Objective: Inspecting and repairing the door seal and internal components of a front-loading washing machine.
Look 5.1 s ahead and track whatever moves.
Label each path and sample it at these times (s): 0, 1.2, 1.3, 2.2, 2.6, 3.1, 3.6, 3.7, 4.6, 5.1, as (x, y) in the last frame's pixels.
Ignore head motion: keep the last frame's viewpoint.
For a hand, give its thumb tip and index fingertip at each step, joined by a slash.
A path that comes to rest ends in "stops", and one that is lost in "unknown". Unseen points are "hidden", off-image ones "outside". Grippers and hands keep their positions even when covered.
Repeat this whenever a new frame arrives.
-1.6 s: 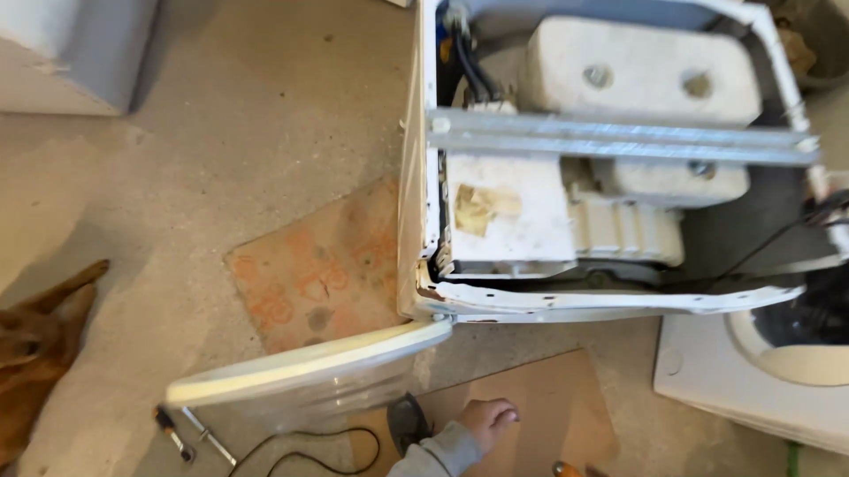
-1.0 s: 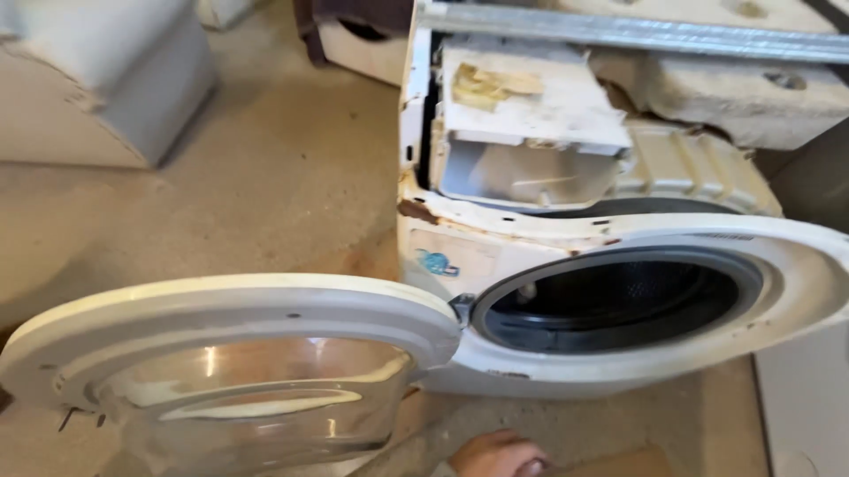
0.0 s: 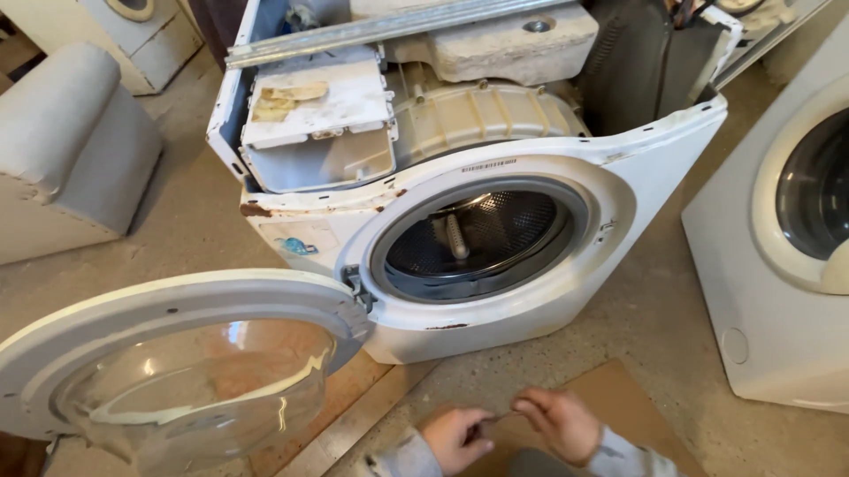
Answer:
thin wire seal retaining ring: (501, 416) (506, 408) (511, 406) (531, 390) (531, 403) (533, 395) (529, 384) (532, 387) hidden hidden
left hand: (485, 440)/(490, 419) (519, 424)/(514, 411) (516, 418)/(509, 407) (505, 398)/(510, 385) (508, 421)/(498, 420) (503, 415)/(502, 401) (500, 410)/(497, 386) (499, 412)/(502, 393) unknown
right hand: (523, 409)/(522, 395) (523, 421)/(513, 391) (529, 416)/(524, 398) (564, 396)/(563, 388) (562, 399)/(560, 388) (575, 388)/(580, 376) (573, 363)/(592, 356) (569, 360)/(589, 354) unknown

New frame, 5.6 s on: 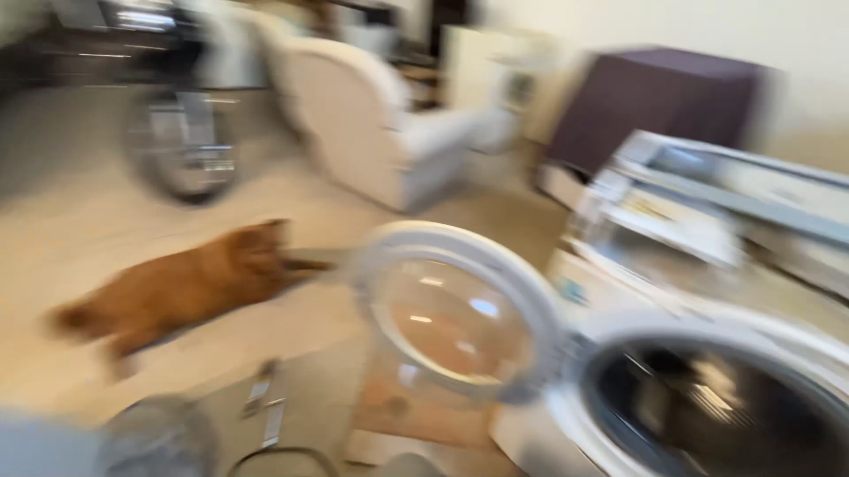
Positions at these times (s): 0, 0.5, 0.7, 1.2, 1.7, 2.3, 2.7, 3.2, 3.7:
thin wire seal retaining ring: hidden (652, 370) (623, 318) (626, 326) (623, 329) (628, 339) (630, 339) stops
left hand: (570, 459)/(565, 460) (566, 381)/(566, 389) (557, 368)/(563, 383) (563, 364)/(565, 370) (563, 363)/(571, 369) (565, 377)/(575, 381) (569, 377)/(579, 386) (573, 378)/(579, 387) (566, 379)/(577, 392)
right hand: (759, 467)/(747, 455) (788, 407)/(760, 379) (733, 341)/(689, 318) (709, 344)/(669, 320) (713, 354)/(673, 326) (694, 353)/(657, 323) (703, 357)/(661, 323) (742, 370)/(686, 337) (736, 370)/(690, 331)

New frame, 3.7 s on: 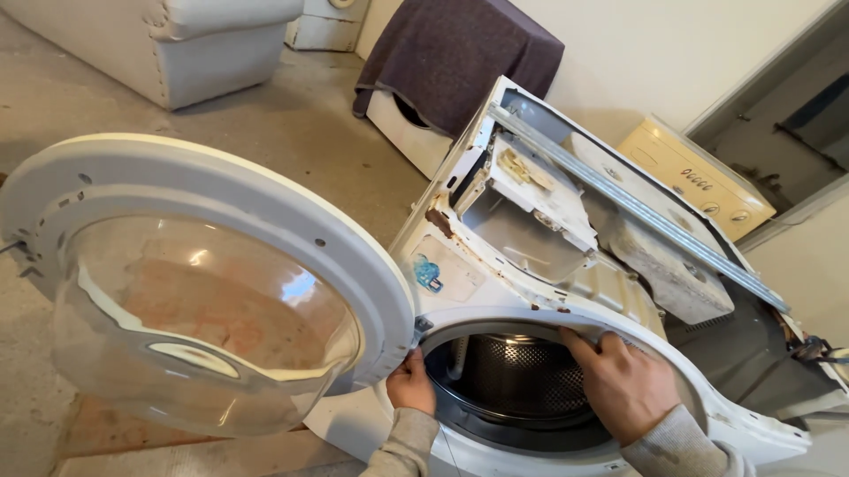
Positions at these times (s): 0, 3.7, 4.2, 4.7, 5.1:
thin wire seal retaining ring: (494, 322) outside outside outside outside
right hand: (596, 363)/(562, 322) outside outside outside outside

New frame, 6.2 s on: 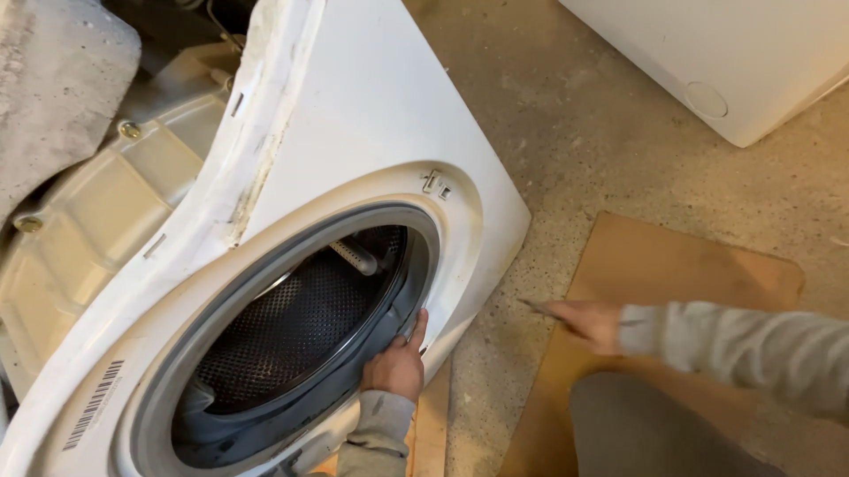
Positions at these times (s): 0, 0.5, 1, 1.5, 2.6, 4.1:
thin wire seal retaining ring: (426, 311) (427, 295) (423, 296) (425, 299) (408, 300) (363, 328)
orange-handled screwdriver: (554, 315) (443, 282) (437, 284) (437, 296) (429, 285) (403, 338)
left hand: (412, 356)/(423, 311) (418, 357)/(420, 309) (417, 358)/(417, 306) (422, 346)/(425, 296) (333, 366)/(332, 352) (338, 369)/(326, 347)
right hand: (571, 335)/(534, 304) (470, 304)/(436, 276) (460, 298)/(437, 283) (450, 305)/(438, 295) (445, 287)/(436, 277) (419, 336)/(408, 333)

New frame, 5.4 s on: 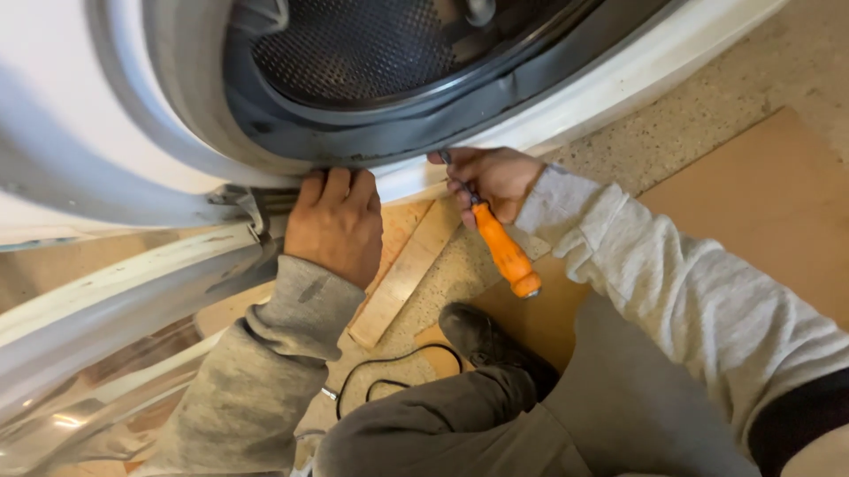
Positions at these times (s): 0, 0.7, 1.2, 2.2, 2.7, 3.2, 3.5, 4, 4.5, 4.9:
thin wire seal retaining ring: (405, 162) (388, 174) (380, 179) hidden hidden hidden hidden hidden hidden hidden
orange-handled screwdriver: (490, 228) (459, 240) (439, 250) (447, 221) (454, 212) (454, 222) (453, 225) (463, 217) (456, 222) (472, 211)
left hand: (370, 209)/(362, 207) (365, 217)/(356, 183) (370, 234)/(361, 188) (450, 271)/(414, 247) (524, 258)/(504, 244) (523, 279)/(495, 258) (516, 279)/(490, 258) (524, 274)/(491, 253) (510, 276)/(491, 252) (515, 280)/(479, 247)
right hand: (454, 174)/(432, 166) (417, 186)/(402, 191) (403, 194)/(386, 199) (378, 165)/(351, 151) (392, 150)/(367, 152) (408, 147)/(390, 157) (406, 148)/(389, 155) (414, 146)/(399, 141) (409, 141)/(403, 154) (392, 113)/(396, 91)

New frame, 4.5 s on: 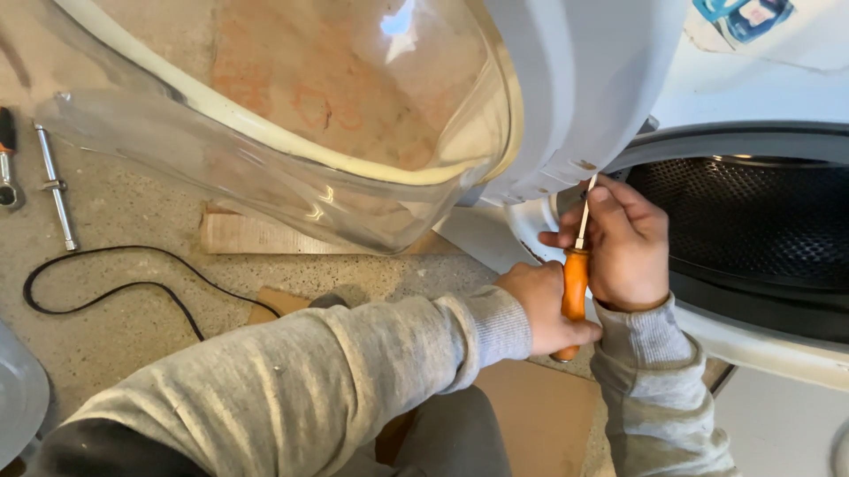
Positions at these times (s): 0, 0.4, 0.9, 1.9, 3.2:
left hand: (597, 336)/(565, 306) (586, 340)/(549, 295) (593, 354)/(552, 299) (437, 242)/(450, 228) (506, 276)/(476, 150)
right hand: (604, 188)/(582, 191) (616, 161)/(637, 152) (624, 230)/(608, 220) (542, 307)/(567, 296) (691, 328)/(758, 305)

